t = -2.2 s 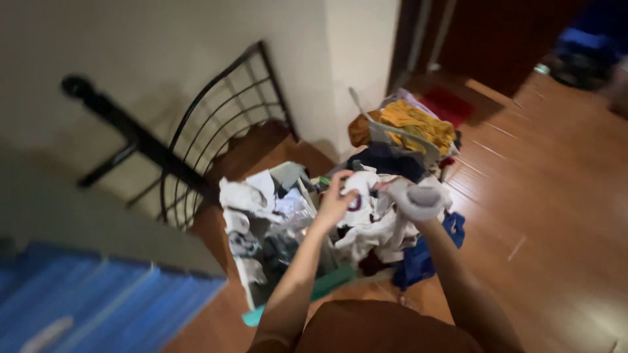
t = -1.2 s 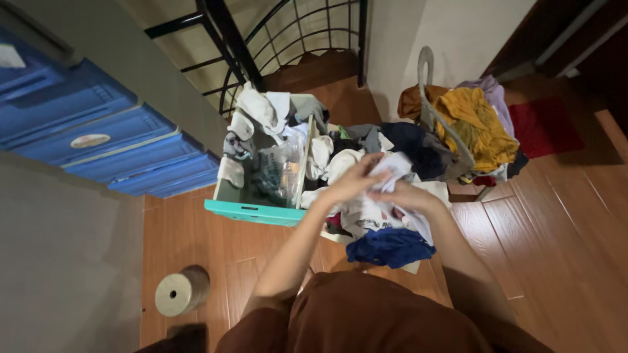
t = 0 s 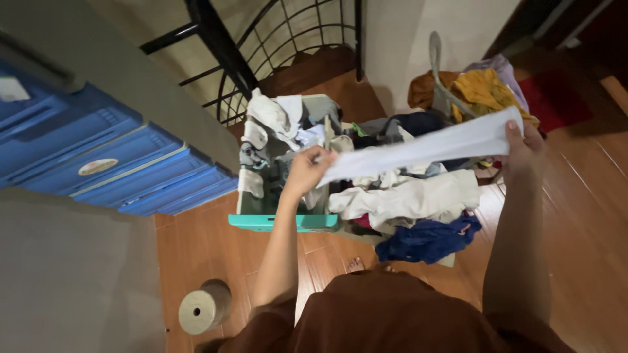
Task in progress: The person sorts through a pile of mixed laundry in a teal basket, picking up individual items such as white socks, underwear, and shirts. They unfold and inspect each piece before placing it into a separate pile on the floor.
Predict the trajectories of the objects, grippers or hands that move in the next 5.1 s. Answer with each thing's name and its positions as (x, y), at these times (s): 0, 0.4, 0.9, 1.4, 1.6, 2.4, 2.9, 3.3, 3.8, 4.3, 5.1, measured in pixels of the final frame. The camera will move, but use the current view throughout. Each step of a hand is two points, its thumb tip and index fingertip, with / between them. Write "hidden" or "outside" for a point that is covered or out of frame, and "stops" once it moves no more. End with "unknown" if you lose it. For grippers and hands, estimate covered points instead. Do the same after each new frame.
long bluish-white sock: (417, 150) (406, 149) (394, 149) (394, 149) (394, 149) (394, 149) (387, 157) (372, 134) (359, 137) (326, 131) (326, 131)
short bluish-white sock: (290, 111) (290, 111) (290, 111) (306, 90) (302, 103) (292, 113) stops
left hand: (334, 160)/(328, 161) (306, 168)/(303, 160) (316, 167)/(307, 152) (292, 127)/(288, 123) (302, 111)/(292, 102) (293, 129)/(273, 109) (350, 148)/(351, 143) (333, 125)/(333, 111) (367, 176)/(362, 170) (341, 144)/(347, 147) (301, 174)/(298, 179)
right hand: (512, 124)/(504, 120) (493, 125)/(487, 128) (313, 110)/(308, 107) (309, 80)/(311, 70) (312, 111)/(300, 93) (324, 85)/(323, 74) (437, 158)/(437, 154) (416, 163)/(417, 140) (437, 155)/(433, 148) (421, 155)/(422, 139) (432, 130)/(425, 127)

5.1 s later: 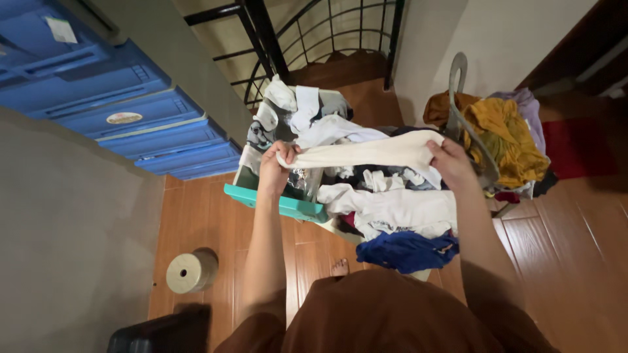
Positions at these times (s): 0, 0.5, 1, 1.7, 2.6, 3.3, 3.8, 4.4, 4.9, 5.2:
long cream-white sock: (365, 153) (454, 169) (480, 186) (422, 145) (344, 131) (323, 101) (315, 76) (269, 59) (258, 54) (264, 62)
cream sock: hidden (371, 180) (381, 142) (343, 145) stops
small white ankle sock: (266, 116) (266, 116) (266, 116) (266, 116) (266, 116) (266, 116) (266, 116) (266, 116) (248, 78) (249, 82)
left hand: (289, 154)/(284, 157) (368, 170)/(360, 172) (347, 134)/(367, 130) (377, 149)/(385, 164) (317, 154)/(313, 159) (305, 143)/(300, 142) (238, 98)/(241, 100) (266, 107)/(273, 105) (244, 79)/(244, 72) (242, 81)/(244, 73)
right hand: (430, 143)/(424, 139) (513, 144)/(513, 133) (505, 152)/(497, 146) (438, 146)/(435, 142) (390, 116)/(382, 112) (364, 73)/(356, 73) (343, 69)/(334, 70) (305, 60)/(300, 62) (297, 55)/(292, 55) (302, 60)/(300, 60)

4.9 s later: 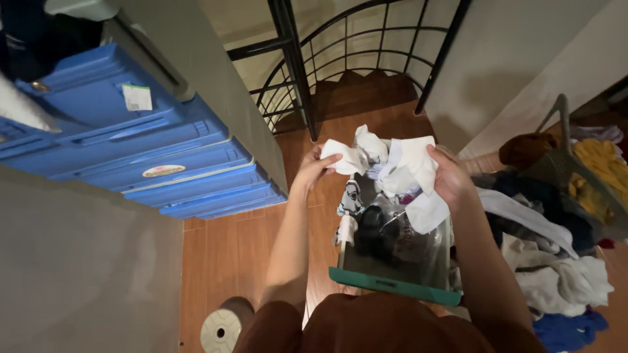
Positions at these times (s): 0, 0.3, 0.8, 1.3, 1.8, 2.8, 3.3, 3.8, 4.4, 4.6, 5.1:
long cream-white sock: (416, 165) (413, 169) (421, 170) (433, 175) (437, 176) (472, 186) (486, 187) (504, 203) (490, 201) (462, 193) (370, 162)
long off-white sock: (371, 145) (371, 145) (371, 145) (371, 145) (373, 130) (451, 168) (466, 174) (484, 190) (467, 185) (442, 178) (350, 146)
small white ankle sock: (343, 158) (346, 163) (361, 170) (361, 170) (361, 170) hidden hidden hidden (391, 192) (365, 186) hidden
left hand: (338, 158)/(332, 147) (334, 159)/(331, 148) (350, 137)/(347, 151) (362, 153)/(367, 157) (365, 126)/(362, 116) (434, 151)/(422, 126) (377, 190)/(380, 186) (386, 198)/(384, 199) (382, 186)/(377, 189) (354, 179)/(352, 177) (345, 181)/(329, 165)
right hand: (431, 147)/(421, 144) (430, 149)/(424, 147) (436, 155)/(426, 153) (452, 160)/(440, 156) (457, 160)/(445, 155) (498, 162)/(483, 155) (512, 165)/(504, 160) (537, 187)/(526, 185) (516, 183)/(506, 176) (486, 173)/(476, 167) (367, 133)/(369, 132)

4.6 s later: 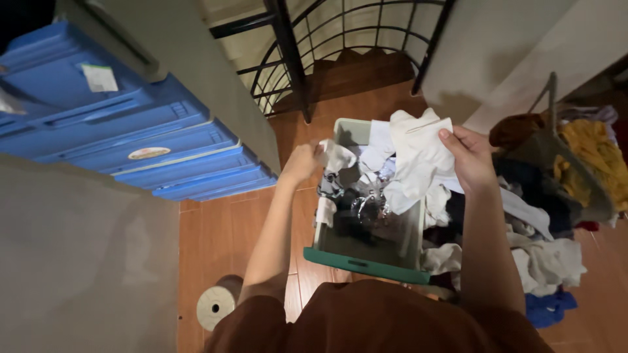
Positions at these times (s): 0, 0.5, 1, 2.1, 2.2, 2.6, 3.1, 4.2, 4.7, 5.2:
long cream-white sock: (422, 155) (342, 132) (349, 129) (420, 148) (430, 150) (487, 132) (500, 164) (433, 188) (386, 202) (398, 182)
long off-white sock: (404, 142) (323, 116) (334, 130) (355, 132) stops
cream sock: (437, 206) (437, 206) (437, 206) (437, 206) (437, 206) (437, 206) (437, 206) (372, 185) (385, 169) hidden
white ankle sock: hidden hidden hidden (379, 164) (380, 164) (386, 164) (398, 175) hidden hidden hidden
left hand: (322, 146)/(322, 146) (319, 152)/(303, 136) (336, 154)/(342, 131) (396, 183)/(404, 173) (398, 183)/(403, 173) (381, 172)/(389, 164) (391, 178)/(392, 165) (347, 203)/(344, 194) (352, 155)/(347, 151) (325, 125)/(321, 135)
right hand: (443, 134)/(436, 129) (337, 102)/(340, 101) (356, 115)/(362, 113) (457, 126)/(443, 120) (473, 126)/(459, 118) (516, 131)/(508, 122) (538, 147)/(539, 159) (444, 169)/(435, 165) (427, 184)/(436, 170) (398, 140)/(394, 141)

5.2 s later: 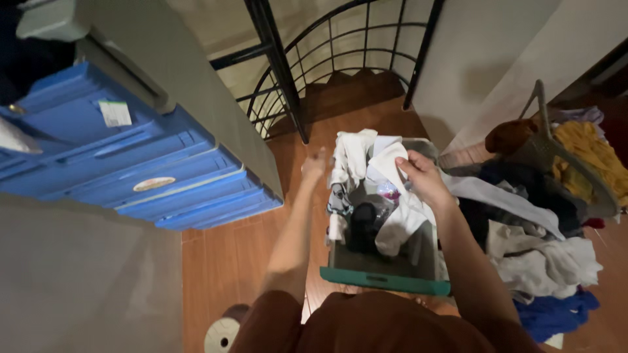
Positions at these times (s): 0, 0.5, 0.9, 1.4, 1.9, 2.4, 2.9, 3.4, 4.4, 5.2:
long cream-white sock: (402, 201) (404, 191) (405, 191) (410, 185) (415, 179) (424, 158) (415, 191) (433, 204) (453, 232) (477, 270)
long off-white sock: (353, 152) (353, 152) (338, 142) (346, 139) (417, 182) (427, 177) (419, 208) (437, 220) (469, 248) (497, 289)
left hand: (324, 148)/(320, 157) (320, 144)/(332, 146) (311, 138)/(317, 132) (329, 110)/(339, 105) (396, 104)/(412, 104) (411, 186)/(408, 170) (383, 156)/(392, 150) (438, 209)/(435, 195) (452, 235)/(450, 217) (489, 290)/(473, 251)
right hand: (398, 160)/(395, 161) (405, 151)/(400, 153) (405, 153)/(402, 155) (416, 153)/(412, 140) (429, 130)/(439, 125) (465, 100)/(468, 80) (455, 230)/(445, 221) (468, 204)/(445, 180) (461, 258)/(466, 229) (483, 285)/(476, 257)

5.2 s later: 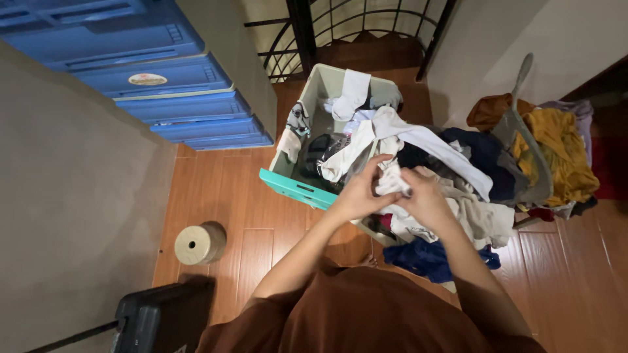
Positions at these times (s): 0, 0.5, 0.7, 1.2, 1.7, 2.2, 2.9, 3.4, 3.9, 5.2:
long cream-white sock: (391, 180) (382, 170) (374, 171) (325, 144) (273, 150) (245, 134) hidden hidden hidden hidden
long off-white sock: (389, 180) (378, 172) (371, 173) (322, 146) (271, 151) (243, 136) hidden hidden hidden hidden
small white ankle sock: hidden hidden hidden hidden (281, 145) (281, 145) (281, 145) (287, 142) (260, 152) (126, 90)
white ankle sock: hidden hidden hidden hidden (296, 130) (296, 130) (296, 130) (300, 126) (264, 141) (183, 122)
left hand: (391, 193)/(390, 159) (359, 161)/(362, 158) (355, 157)/(356, 156) (306, 164)/(305, 154) (249, 165)/(253, 142) (190, 151)/(186, 132) (244, 181)/(241, 167) (245, 179)/(248, 169) (248, 163)/(252, 158) (148, 62)/(135, 47)
right hand: (395, 199)/(397, 174) (395, 169)/(397, 151) (375, 169)/(378, 152) (342, 147)/(344, 144) (286, 167)/(290, 158) (226, 140)/(230, 140) (266, 164)/(276, 156) (300, 143)/(307, 137) (271, 140)/(271, 137) (215, 93)/(215, 94)

